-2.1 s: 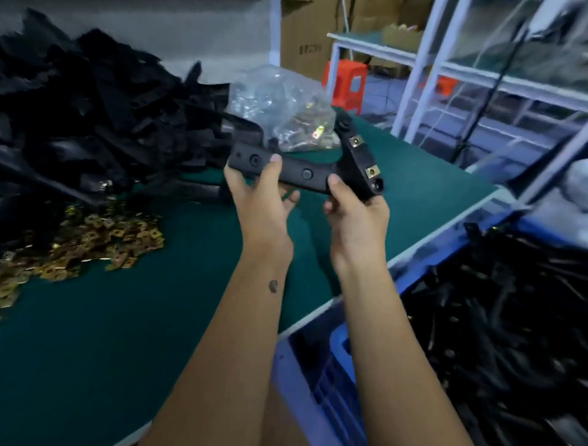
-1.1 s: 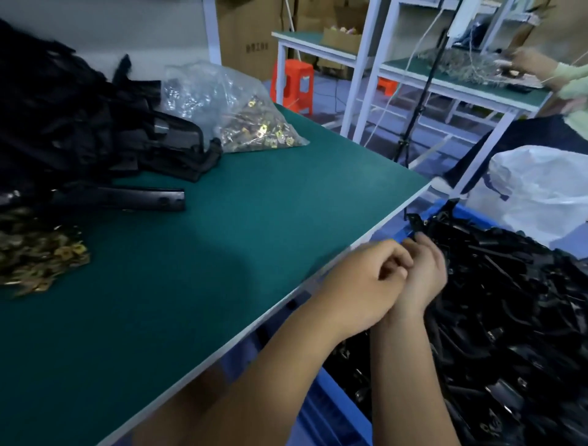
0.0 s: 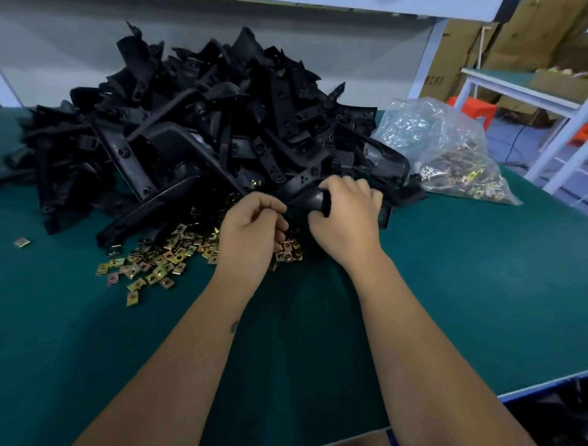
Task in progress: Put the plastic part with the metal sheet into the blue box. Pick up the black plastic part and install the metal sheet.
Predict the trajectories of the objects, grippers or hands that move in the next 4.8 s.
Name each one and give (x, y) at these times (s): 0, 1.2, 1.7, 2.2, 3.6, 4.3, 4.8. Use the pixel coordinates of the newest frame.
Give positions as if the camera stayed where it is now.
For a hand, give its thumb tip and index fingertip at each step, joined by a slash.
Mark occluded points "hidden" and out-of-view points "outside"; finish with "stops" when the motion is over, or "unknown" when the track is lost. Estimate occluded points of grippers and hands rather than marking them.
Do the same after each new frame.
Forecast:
black plastic bracket: (314, 200) (174, 162) (188, 168) (197, 171) (188, 177) (190, 168) (206, 172)
brass metal clip: hidden hidden (273, 192) (273, 185) (248, 192) (252, 185) (264, 183)
left hand: (266, 217)/(284, 215) (215, 187)/(216, 175) (227, 193)/(225, 177) (246, 192)/(230, 174) (240, 194)/(227, 183) (252, 195)/(228, 173) (244, 185)/(242, 175)
right hand: (315, 209)/(319, 187) (262, 233)/(263, 220) (278, 196)/(272, 186) (275, 190)/(273, 184) (246, 202)/(244, 185) (264, 190)/(254, 184) (269, 185)/(261, 178)

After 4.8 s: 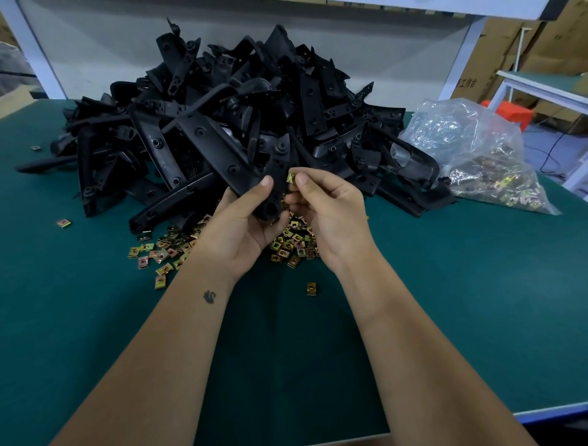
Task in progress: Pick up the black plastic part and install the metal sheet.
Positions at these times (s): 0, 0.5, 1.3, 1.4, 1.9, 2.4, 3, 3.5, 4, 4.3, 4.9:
black plastic bracket: (232, 166) (238, 165) (246, 167) (246, 167) (202, 160) (204, 163) (208, 165) (212, 163) (200, 162) (213, 161) (207, 160)
brass metal clip: (291, 177) (297, 174) (299, 179) (300, 180) (253, 150) (252, 152) (256, 153) (263, 158) (253, 158) (264, 159) (260, 162)
tangled brass metal clips: hidden hidden hidden hidden hidden hidden (289, 202) (280, 186) (272, 199) (279, 182) hidden
left hand: (272, 178)/(270, 169) (276, 184)/(274, 170) (293, 199)/(283, 171) (295, 199)/(283, 172) (250, 171)/(244, 163) (254, 172)/(245, 174) (257, 177)/(244, 177) (276, 193)/(249, 169) (269, 191)/(235, 172) (275, 188)/(245, 169) (266, 185)/(234, 173)
right hand: (296, 180)/(288, 172) (301, 180)/(297, 169) (302, 182)/(312, 145) (302, 180)/(312, 146) (315, 194)/(301, 185) (294, 223)/(292, 214) (293, 200)/(293, 195) (284, 194)/(284, 185) (278, 201)/(274, 194) (283, 194)/(281, 188) (297, 300)/(314, 288)

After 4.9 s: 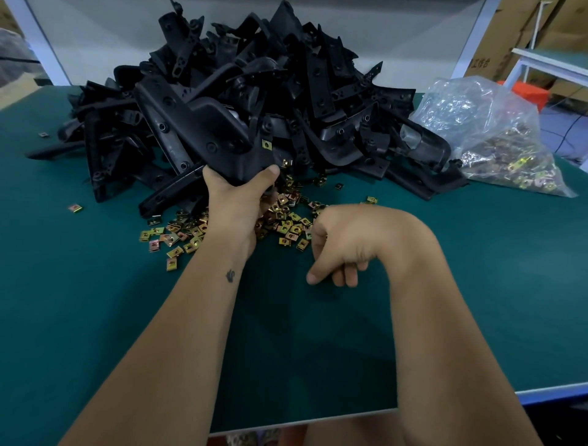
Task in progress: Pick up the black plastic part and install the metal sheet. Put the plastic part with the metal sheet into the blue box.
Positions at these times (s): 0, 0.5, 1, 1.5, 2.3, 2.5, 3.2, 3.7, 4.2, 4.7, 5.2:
black plastic bracket: (214, 143) (223, 145) (232, 146) (237, 147) (239, 147) (242, 146) (251, 143) (252, 145) (450, 179) outside outside
brass metal clip: (267, 144) (270, 135) (276, 129) (282, 133) (286, 135) (289, 135) (306, 138) (309, 134) (548, 150) hidden hidden
brass metal clip: hidden hidden (298, 164) (298, 164) (297, 168) (297, 168) (307, 168) (314, 167) (559, 190) hidden hidden
left hand: (274, 168)/(241, 157) (263, 174)/(269, 161) (277, 175)/(273, 156) (278, 177)/(279, 153) (283, 177)/(278, 153) (285, 178)/(279, 152) (297, 184)/(287, 148) (288, 171)/(289, 157) (478, 186)/(473, 193) outside (552, 435)/(545, 430)
right hand: (306, 282)/(323, 271) (302, 174)/(295, 168) (303, 164)/(301, 160) (298, 174)/(296, 162) (301, 169)/(297, 162) (298, 171)/(298, 158) (299, 168)/(299, 155) (304, 162)/(305, 174) (497, 198)/(508, 189) outside outside

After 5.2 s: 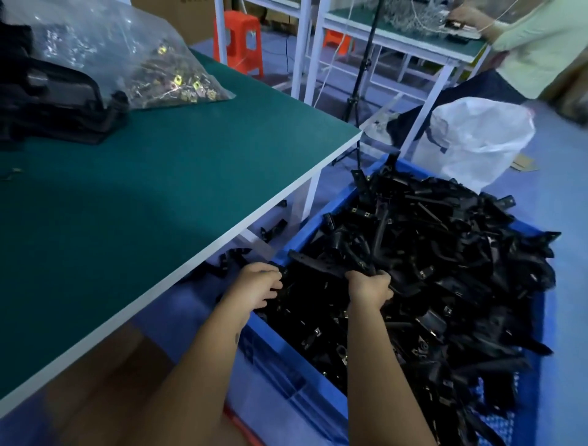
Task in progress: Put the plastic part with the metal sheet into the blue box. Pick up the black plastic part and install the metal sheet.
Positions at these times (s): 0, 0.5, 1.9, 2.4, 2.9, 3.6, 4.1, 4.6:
black plastic bracket: (84, 127) (84, 127) outside outside outside outside outside outside
left hand: (278, 271)/(280, 270) (259, 201)/(285, 185) outside outside outside outside outside outside
right hand: (350, 274)/(373, 272) (286, 137)/(284, 122) (17, 114)/(16, 89) outside outside outside outside outside

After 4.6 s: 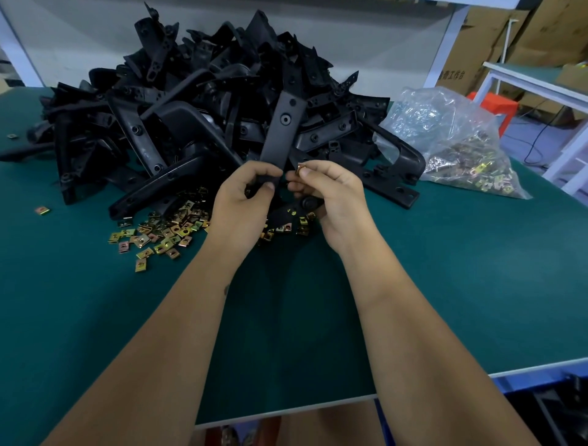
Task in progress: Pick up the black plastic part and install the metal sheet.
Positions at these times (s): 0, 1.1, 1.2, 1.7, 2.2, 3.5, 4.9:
black plastic bracket: (273, 158) (287, 173) (283, 169) (243, 160) (240, 161) (233, 163) (210, 158)
brass metal clip: (300, 166) (321, 157) (315, 161) (302, 169) (302, 168) (284, 170) (253, 146)
left hand: (269, 184)/(284, 173) (276, 194)/(291, 159) (267, 191)/(269, 150) (260, 177)/(253, 170) (261, 179)/(257, 163) (257, 180)/(243, 166) (253, 174)/(238, 158)
right hand: (300, 176)/(297, 169) (324, 163)/(322, 158) (319, 166)/(317, 160) (305, 171)/(301, 168) (305, 169)/(302, 167) (286, 171)/(286, 172) (282, 186)/(282, 160)

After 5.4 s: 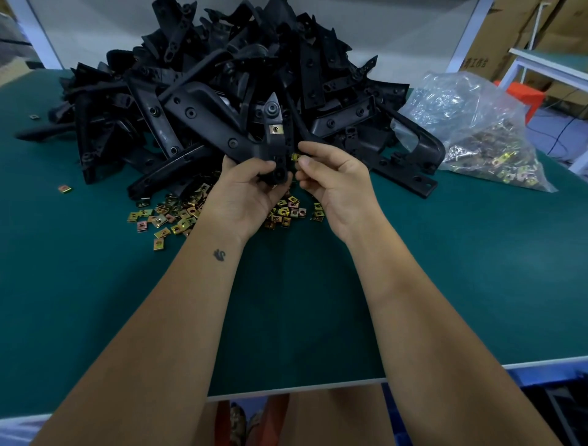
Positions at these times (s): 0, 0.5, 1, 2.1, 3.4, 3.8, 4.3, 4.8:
black plastic bracket: (233, 140) (238, 138) (239, 138) (247, 139) (258, 135) (323, 148) outside outside
brass metal clip: (277, 129) (282, 131) (284, 130) (296, 131) (315, 118) (435, 241) outside outside
brass metal clip: (296, 157) (293, 164) (294, 163) (294, 162) (325, 152) (434, 271) outside outside
left hand: (274, 166)/(263, 145) (276, 169)/(266, 146) (279, 169)/(269, 141) (291, 171)/(276, 135) (277, 146)/(282, 144) (298, 143)/(307, 163) outside outside
right hand: (300, 164)/(298, 150) (296, 165)/(292, 163) (296, 162)/(295, 165) (300, 161)/(294, 165) (286, 167)/(286, 155) (353, 153)/(351, 159) outside outside

